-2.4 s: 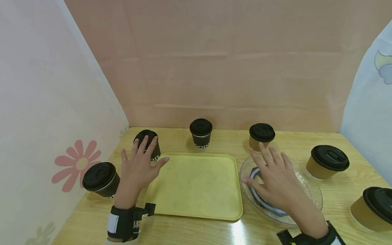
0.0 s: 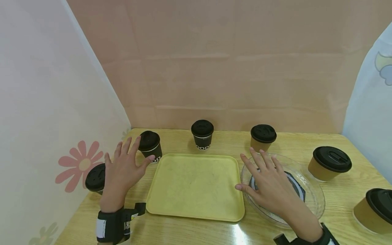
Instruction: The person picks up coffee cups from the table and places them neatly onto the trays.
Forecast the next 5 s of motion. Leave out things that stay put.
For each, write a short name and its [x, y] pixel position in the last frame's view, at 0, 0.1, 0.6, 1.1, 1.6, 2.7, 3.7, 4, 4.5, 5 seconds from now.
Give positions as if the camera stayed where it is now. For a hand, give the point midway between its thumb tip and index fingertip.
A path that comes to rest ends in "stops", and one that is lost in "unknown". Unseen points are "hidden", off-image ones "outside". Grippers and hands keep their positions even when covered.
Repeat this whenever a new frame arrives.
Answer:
left hand: [148, 147] [147, 147] [145, 146] [143, 147] [140, 147] [137, 148] [133, 150] [129, 150] [126, 152] unknown
right hand: [242, 172] [242, 172] [240, 173] [239, 174] [238, 175] [235, 176] [230, 180] [229, 181] [225, 184] [223, 186]

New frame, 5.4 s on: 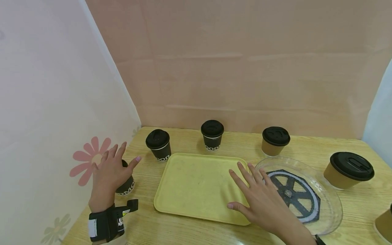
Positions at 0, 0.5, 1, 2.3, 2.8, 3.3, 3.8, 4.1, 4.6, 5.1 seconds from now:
right hand: [231, 191] [229, 191] [227, 194] [220, 202] [219, 205] [219, 207] [219, 209] [219, 210] [220, 213] [219, 220]

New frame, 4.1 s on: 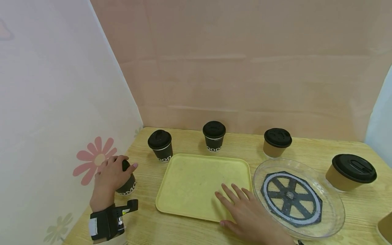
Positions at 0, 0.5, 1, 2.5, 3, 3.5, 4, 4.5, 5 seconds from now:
black paper coffee cup with white lettering and black lid: [121, 178] [121, 178] [121, 178] hidden [121, 177] [121, 176] [121, 173] [121, 170] [124, 167]
right hand: [221, 211] [221, 214] [221, 221] [226, 228] stops

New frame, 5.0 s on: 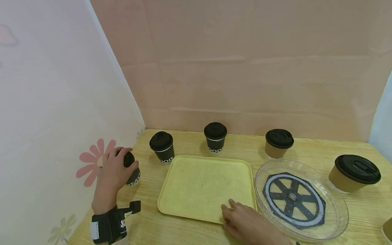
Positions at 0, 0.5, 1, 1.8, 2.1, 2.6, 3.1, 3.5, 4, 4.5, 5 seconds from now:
black paper coffee cup with white lettering and black lid: [126, 169] [130, 165] [134, 161] [142, 158] [145, 157] [147, 156] [151, 155] [153, 155] [154, 155] [156, 154] [160, 153]
left hand: [133, 157] [135, 151] [138, 148] [146, 147] [150, 148] [153, 147] [157, 147] [159, 147] [160, 147] [163, 146] [167, 145]

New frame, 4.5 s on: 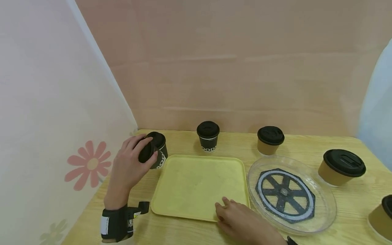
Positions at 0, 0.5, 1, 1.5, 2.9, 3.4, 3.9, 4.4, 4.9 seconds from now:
black paper coffee cup with white lettering and black lid: [149, 155] [152, 154] [157, 153] [161, 153] [168, 153] [170, 154] [172, 155] [174, 156] [176, 157]
left hand: [155, 147] [160, 146] [165, 145] [169, 147] [177, 149] [181, 149] [182, 150] [184, 151] [186, 152]

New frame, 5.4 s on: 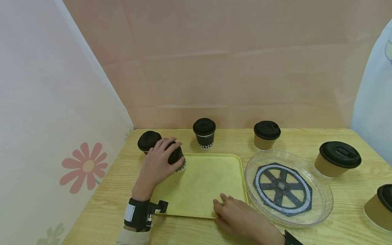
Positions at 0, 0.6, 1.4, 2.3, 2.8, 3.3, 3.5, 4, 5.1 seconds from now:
left hand: [184, 152] [188, 154] [191, 154] [193, 152] [193, 151] [193, 150] [194, 151] [192, 151] [181, 140]

